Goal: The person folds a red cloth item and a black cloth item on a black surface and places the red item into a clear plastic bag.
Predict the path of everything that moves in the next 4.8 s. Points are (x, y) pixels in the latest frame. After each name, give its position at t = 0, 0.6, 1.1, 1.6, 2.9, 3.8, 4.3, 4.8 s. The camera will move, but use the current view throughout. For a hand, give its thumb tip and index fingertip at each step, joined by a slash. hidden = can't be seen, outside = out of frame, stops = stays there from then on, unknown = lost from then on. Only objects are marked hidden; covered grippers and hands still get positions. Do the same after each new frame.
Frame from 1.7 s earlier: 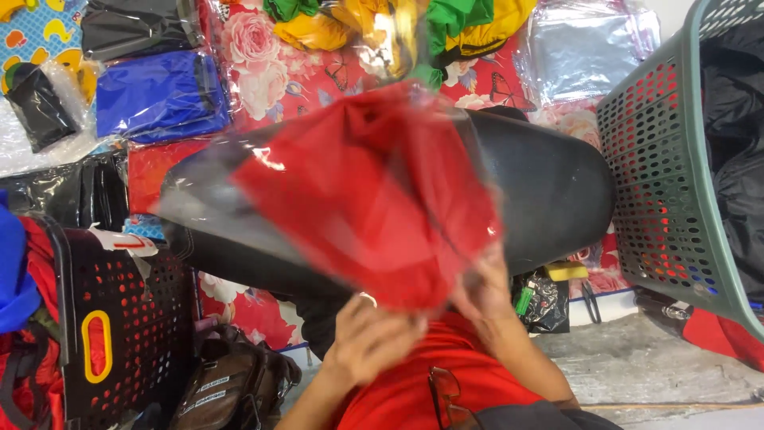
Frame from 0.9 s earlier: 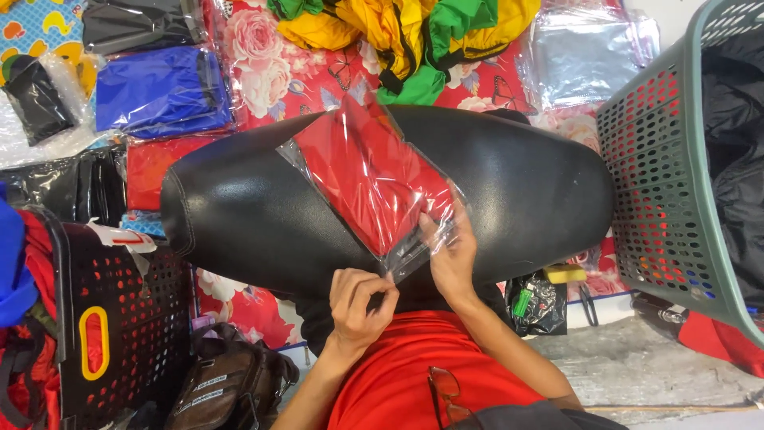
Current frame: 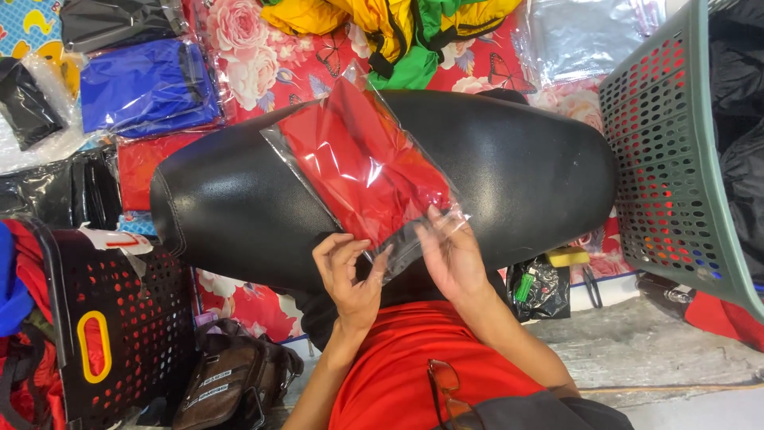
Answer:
left hand: (382, 248)/(367, 242) (406, 238)/(405, 240) (450, 239)/(454, 247) (454, 231)/(456, 239) (403, 241)/(399, 233) (350, 217)/(338, 210) (306, 134)/(309, 146) (291, 135)/(295, 146)
right hand: (436, 219)/(440, 192) (430, 232)/(427, 231) (388, 228)/(387, 186) (395, 219)/(387, 169) (346, 193)/(335, 150) (341, 186)/(339, 134) (350, 181)/(347, 145) (389, 248)/(382, 192)

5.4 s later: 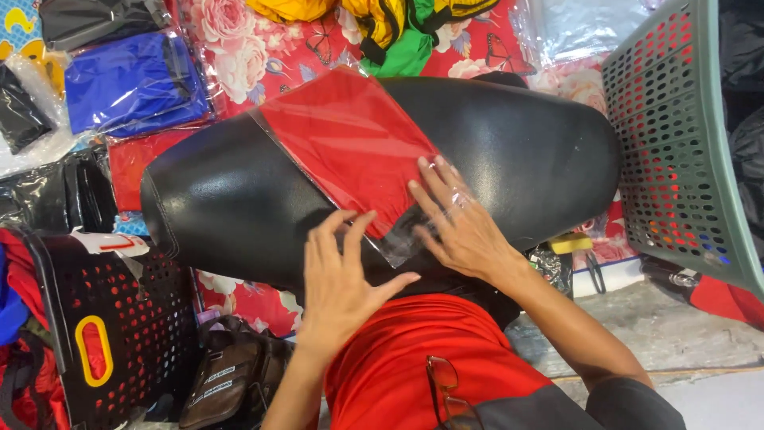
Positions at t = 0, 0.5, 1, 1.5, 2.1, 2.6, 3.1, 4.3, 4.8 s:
red cloth in clear plastic bag: (353, 153) (346, 154) (346, 155) (335, 165) (329, 163) (333, 163) (336, 170) stops
left hand: (418, 273)/(372, 211) (382, 234)/(365, 218) (359, 239)/(357, 244) (331, 256)/(326, 253) (326, 248)/(331, 238) (328, 253)/(327, 253) (317, 266)/(318, 286) (376, 225)/(385, 194) (369, 221)/(373, 192)
right hand: (415, 227)/(407, 178) (430, 197)/(409, 177) (411, 207)/(394, 191) (406, 261)/(403, 261) (397, 219)/(399, 215) (406, 223)/(403, 223) (423, 229)/(422, 238) (376, 226)/(357, 194) (325, 205)/(310, 171)

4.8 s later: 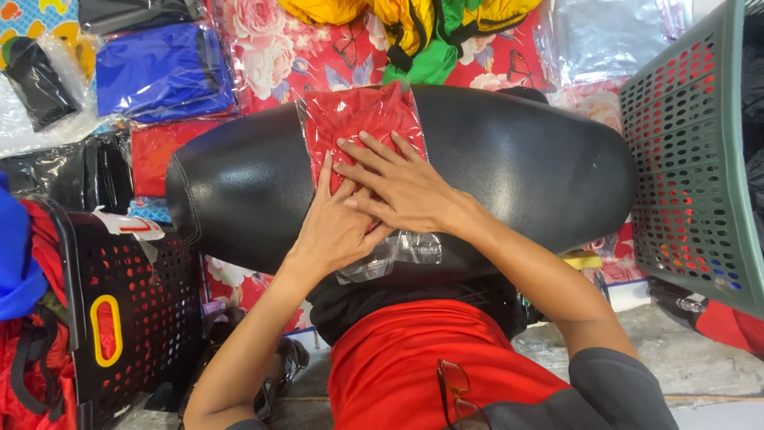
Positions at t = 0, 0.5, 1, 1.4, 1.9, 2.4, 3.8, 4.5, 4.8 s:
red cloth in clear plastic bag: (365, 171) (369, 175) (372, 176) (371, 174) (372, 177) (353, 154) (57, 138) (166, 137) (161, 133)
left hand: (390, 221)/(396, 193) (391, 223)/(396, 200) (400, 229)/(411, 196) (323, 219)/(312, 227) (358, 232)/(351, 229) (340, 225)/(336, 204) (52, 106)/(15, 66) (143, 156)/(148, 153) (114, 122)/(113, 151)
right hand: (351, 200)/(338, 166) (334, 176)/(315, 141) (378, 124)/(359, 107) (427, 217)/(450, 213) (408, 225)/(430, 218) (385, 200)/(423, 170) (464, 113)/(489, 89) (476, 111)/(501, 95) (475, 109)/(500, 94)

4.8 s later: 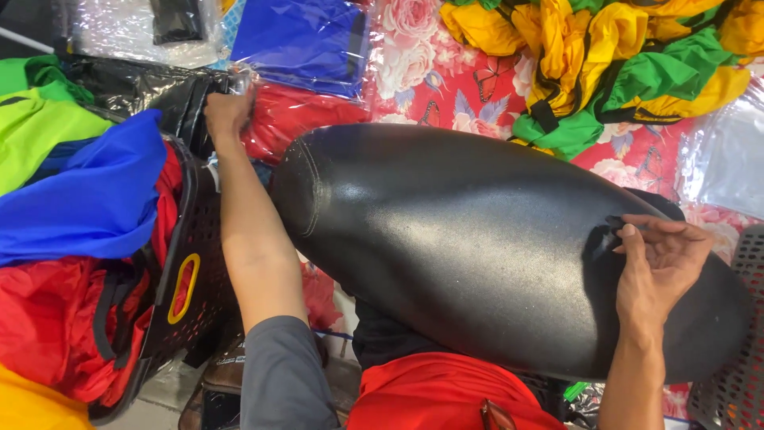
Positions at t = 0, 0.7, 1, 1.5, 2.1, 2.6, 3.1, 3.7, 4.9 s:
black cloth seat cover: hidden hidden hidden hidden outside outside outside outside (598, 290)
left hand: (252, 86)/(237, 109) (207, 97)/(189, 98) (263, 25)/outside (623, 125)/(638, 98) (565, 160)/(564, 152) (555, 160)/(553, 151) (625, 152)/(626, 134) (718, 141)/outside (632, 109)/(624, 95)
right hand: (629, 231)/(669, 232) (633, 239)/(674, 240) (628, 246)/(658, 243) (603, 269)/(614, 245) outside outside outside outside outside

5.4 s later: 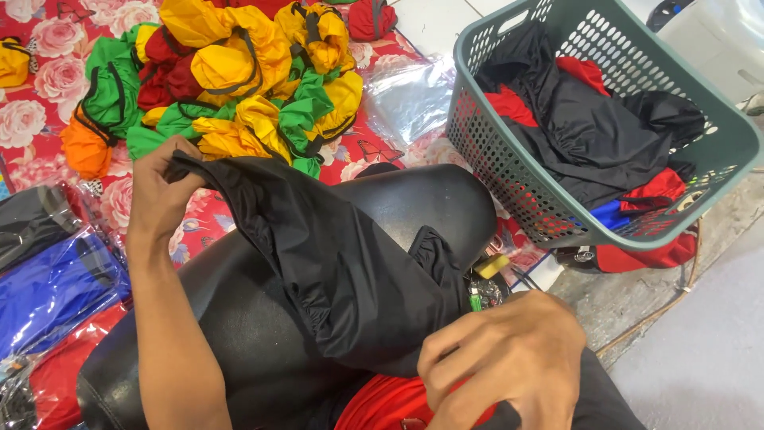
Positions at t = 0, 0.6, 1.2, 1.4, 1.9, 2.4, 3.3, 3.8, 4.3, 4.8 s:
black cloth seat cover: (352, 269) (349, 271) (344, 260) (322, 243) (313, 237) (274, 207) (264, 184) (276, 188) (257, 318) (269, 297)
left hand: (208, 174)/(198, 171) (207, 175)/(197, 171) (200, 171)/(192, 164) (188, 174)/(192, 156) (153, 171)/(170, 156) (82, 160)/(103, 161) (85, 156)/(83, 151) (39, 194)/(47, 189) outside outside
right hand: outside outside outside/(477, 394) (340, 361)/(307, 358) (316, 339)/(313, 323) (354, 271)/(337, 256) (398, 195)/(389, 196) (446, 174)/(433, 168) (467, 190)/(457, 181) (422, 245)/(414, 237)

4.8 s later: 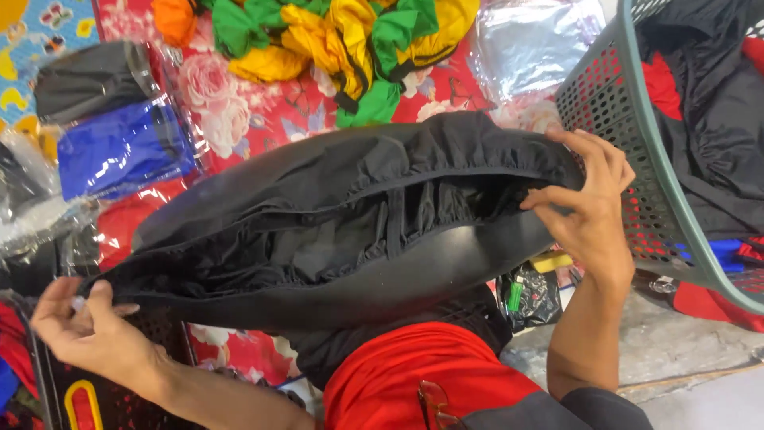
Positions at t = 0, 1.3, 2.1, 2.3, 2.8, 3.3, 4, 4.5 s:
black cloth seat cover: (352, 215) (346, 229) (341, 223) stops
left hand: (101, 292)/(65, 283) (363, 232)/(367, 241) (370, 231)/(369, 242) (373, 232)/(370, 242) (375, 234)/(377, 241) (374, 236)/(376, 233) (380, 243)/(378, 234) (398, 235)/(404, 228)
right hand: (527, 212)/(523, 200) (402, 232)/(395, 226) (410, 233)/(402, 209) (385, 246)/(378, 218) (405, 223)/(398, 219) (407, 223)/(406, 220) (404, 227)/(401, 226) (406, 239)/(411, 224)

